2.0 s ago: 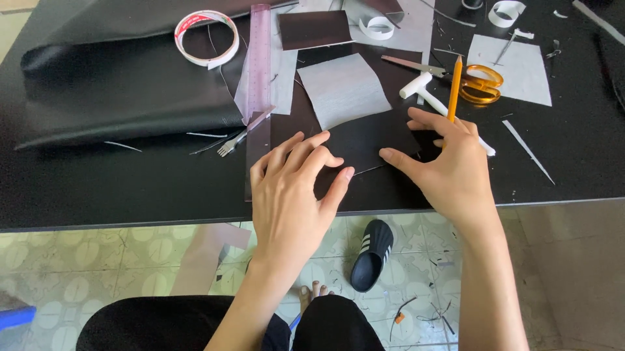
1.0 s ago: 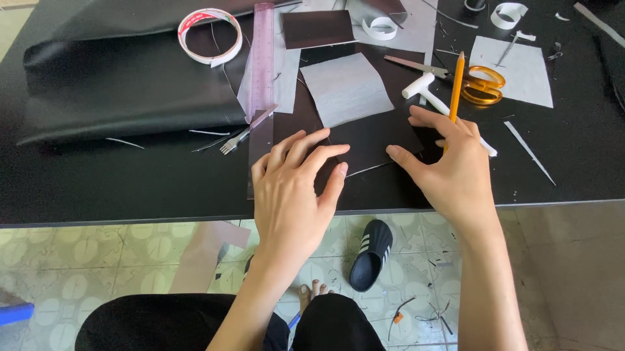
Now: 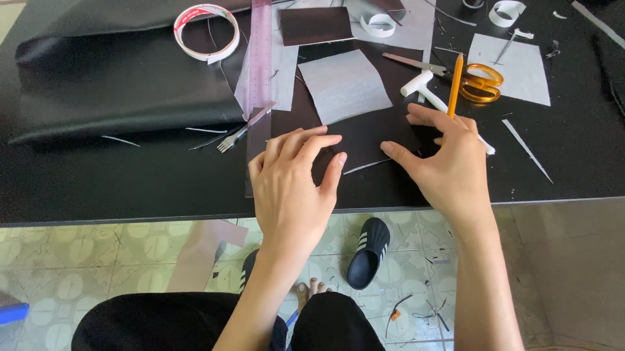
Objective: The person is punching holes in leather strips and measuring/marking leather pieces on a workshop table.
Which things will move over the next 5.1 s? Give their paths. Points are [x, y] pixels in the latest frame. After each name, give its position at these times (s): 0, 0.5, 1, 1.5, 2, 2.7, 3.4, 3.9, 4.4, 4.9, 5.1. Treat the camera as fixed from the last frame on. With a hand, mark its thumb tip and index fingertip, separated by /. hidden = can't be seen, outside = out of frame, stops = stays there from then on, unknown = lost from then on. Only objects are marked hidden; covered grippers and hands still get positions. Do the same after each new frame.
yellow pencil: [454, 96] [454, 93] [441, 93] [461, 96] [463, 97] [452, 104] [435, 116] [451, 101] [375, 111] stops
black and white leather panel: [357, 114] [357, 115] [359, 114] [358, 115] [359, 114] [358, 119] [353, 125] [350, 125] [345, 123] stops
left hand: [341, 155]/[338, 141] [342, 155]/[337, 142] [338, 161]/[356, 150] [375, 165]/[366, 150] [346, 153]/[369, 167] [347, 155]/[346, 184] [390, 216]/[357, 162] [395, 218]/[357, 166] [387, 214]/[350, 162] [316, 207]/[312, 199] [340, 216]/[336, 212]
right hand: [385, 146]/[409, 108] [387, 146]/[408, 105] [390, 142]/[396, 119] [400, 145]/[409, 124] [407, 147]/[410, 126] [395, 159]/[406, 135] [383, 172]/[396, 140] [405, 154]/[403, 135] [352, 149]/[350, 128] stops

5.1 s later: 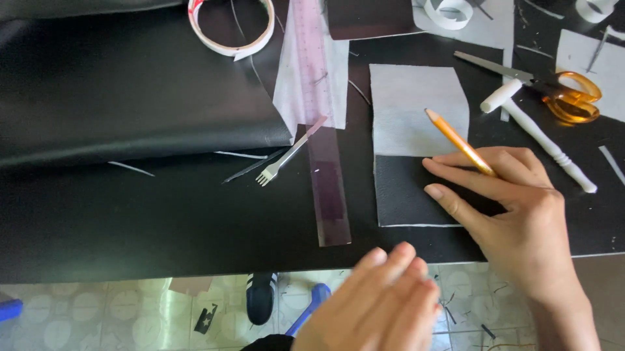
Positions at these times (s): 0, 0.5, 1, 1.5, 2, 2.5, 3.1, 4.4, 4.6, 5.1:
yellow pencil: [469, 151] [466, 151] [463, 151] [461, 151] [512, 149] [513, 156] stops
left hand: [442, 302]/[431, 289] [433, 257]/[435, 223] [440, 236]/[421, 185] [417, 225]/[408, 175] [423, 219]/[434, 170] [411, 216]/[461, 169] [419, 303]/[418, 245] [410, 234]/[427, 202] [400, 227]/[425, 202] [351, 202]/[414, 206]
right hand: [433, 190]/[430, 164] [432, 191]/[431, 164] [433, 190]/[432, 160] [430, 190]/[433, 161] [465, 196]/[474, 160] [471, 219]/[477, 163] [474, 223]/[477, 163] [474, 231]/[477, 165] [473, 231]/[478, 164] [472, 223]/[477, 163]

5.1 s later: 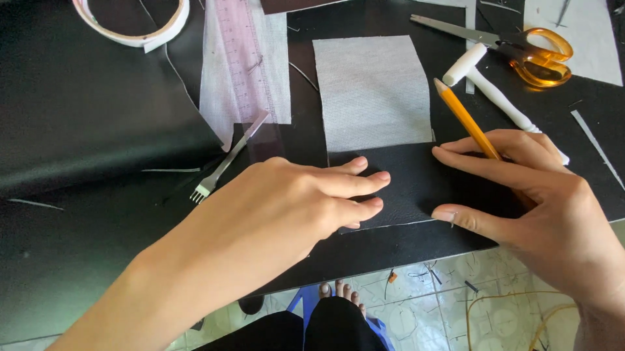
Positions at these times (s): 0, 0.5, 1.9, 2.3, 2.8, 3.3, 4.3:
yellow pencil: [480, 139] [481, 142] [473, 144] [474, 139] [485, 134] outside [489, 199]
left hand: [303, 212]/[374, 209] [329, 197]/[365, 208] [321, 225]/[379, 198] [379, 242]/[363, 212] [381, 235]/[426, 190] [377, 232]/[421, 191] [402, 285]/[404, 197]
right hand: [440, 218]/[441, 149] [441, 218]/[440, 150] [425, 211]/[433, 141] [440, 219]/[431, 139] [438, 219]/[436, 136] outside [411, 208]/[419, 175]

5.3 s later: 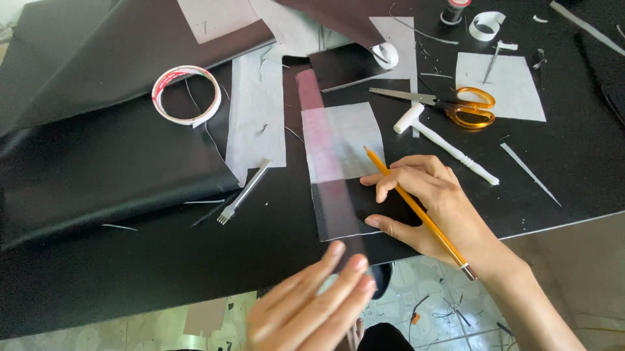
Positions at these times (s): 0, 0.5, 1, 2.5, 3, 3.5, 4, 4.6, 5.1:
yellow pencil: [420, 213] [418, 211] [418, 211] [421, 119] [433, 191] [423, 217] [428, 218] stops
pink transparent ruler: [332, 185] [344, 205] [344, 189] [343, 162] [344, 160] [340, 164] stops
dark brown leather rectangle: [347, 66] [365, 80] [383, 85] [378, 82] [394, 80] stops
curled white paper strip: [385, 56] [389, 51] [397, 42] [390, 42] stops
left hand: [369, 336]/[368, 282] [358, 286]/[376, 322] outside/[362, 289] [356, 210]/[352, 171] [357, 207]/[347, 170] [326, 243]/[335, 215] [320, 234]/[328, 206] [317, 235]/[318, 198] [320, 232]/[315, 198]
right hand: [367, 226]/[380, 204] [366, 228]/[378, 204] [366, 224]/[380, 203] [399, 113]/[403, 112] [382, 184]/[389, 172] [379, 224]/[383, 204] [382, 238]/[382, 208] stops

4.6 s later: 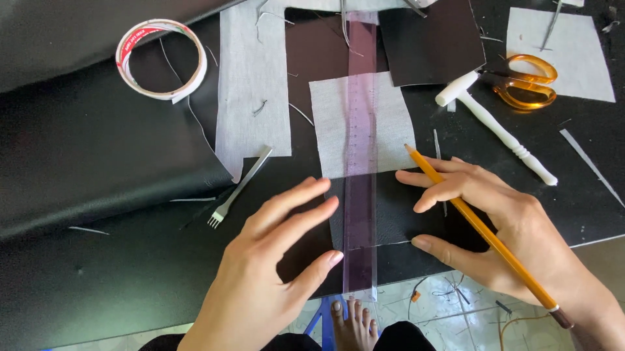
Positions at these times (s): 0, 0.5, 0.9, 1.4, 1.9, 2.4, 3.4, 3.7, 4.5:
yellow pencil: [485, 234] [484, 231] [478, 227] [484, 219] [492, 233] [495, 226] [511, 231] [515, 233] [579, 158]
pink transparent ruler: [361, 151] [361, 151] [361, 151] [387, 158] [398, 157] [398, 159] [405, 151] [406, 147] [408, 153]
left hand: [335, 251]/[336, 202] [338, 245]/[332, 201] [338, 245]/[335, 203] [382, 252]/[385, 201] [401, 259]/[401, 200] [419, 274]/[404, 199] [437, 261]/[412, 185] [439, 262]/[414, 184] [443, 263]/[417, 185]
right hand: [416, 246]/[418, 212] [415, 246]/[418, 216] [412, 227]/[425, 213] [411, 228]/[435, 199] [428, 218]/[437, 210] [433, 218]/[435, 196] [445, 228]/[438, 196] [452, 225]/[445, 198] [522, 107]/[476, 155]

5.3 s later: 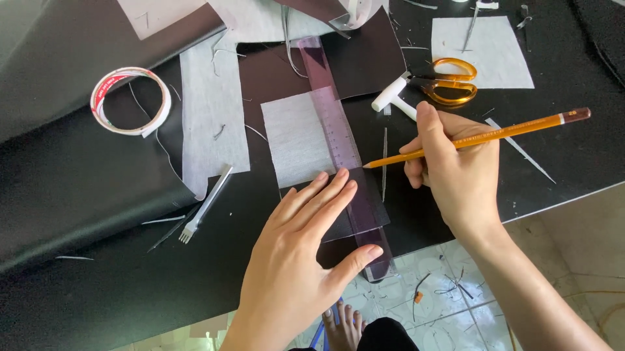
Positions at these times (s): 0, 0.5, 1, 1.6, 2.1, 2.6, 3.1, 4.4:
yellow pencil: [478, 139] [477, 139] [474, 138] [491, 163] [504, 195] [508, 205] [504, 211] [427, 178]
pink transparent ruler: [343, 156] [342, 157] [341, 156] [340, 157] [340, 156] [340, 156] [339, 157] [318, 152]
left hand: [378, 246]/[355, 181] [377, 247]/[355, 184] [377, 249]/[353, 183] [377, 249]/[353, 184] [377, 248]/[352, 186] [376, 249]/[351, 186] [375, 250]/[351, 186] [335, 241]/[311, 192]
right hand: [425, 105]/[408, 155] [420, 106]/[412, 160] [418, 110]/[415, 162] [408, 125]/[420, 188] [422, 152]/[425, 214] [421, 162]/[424, 228] [425, 166]/[423, 237] [384, 145]/[353, 164]

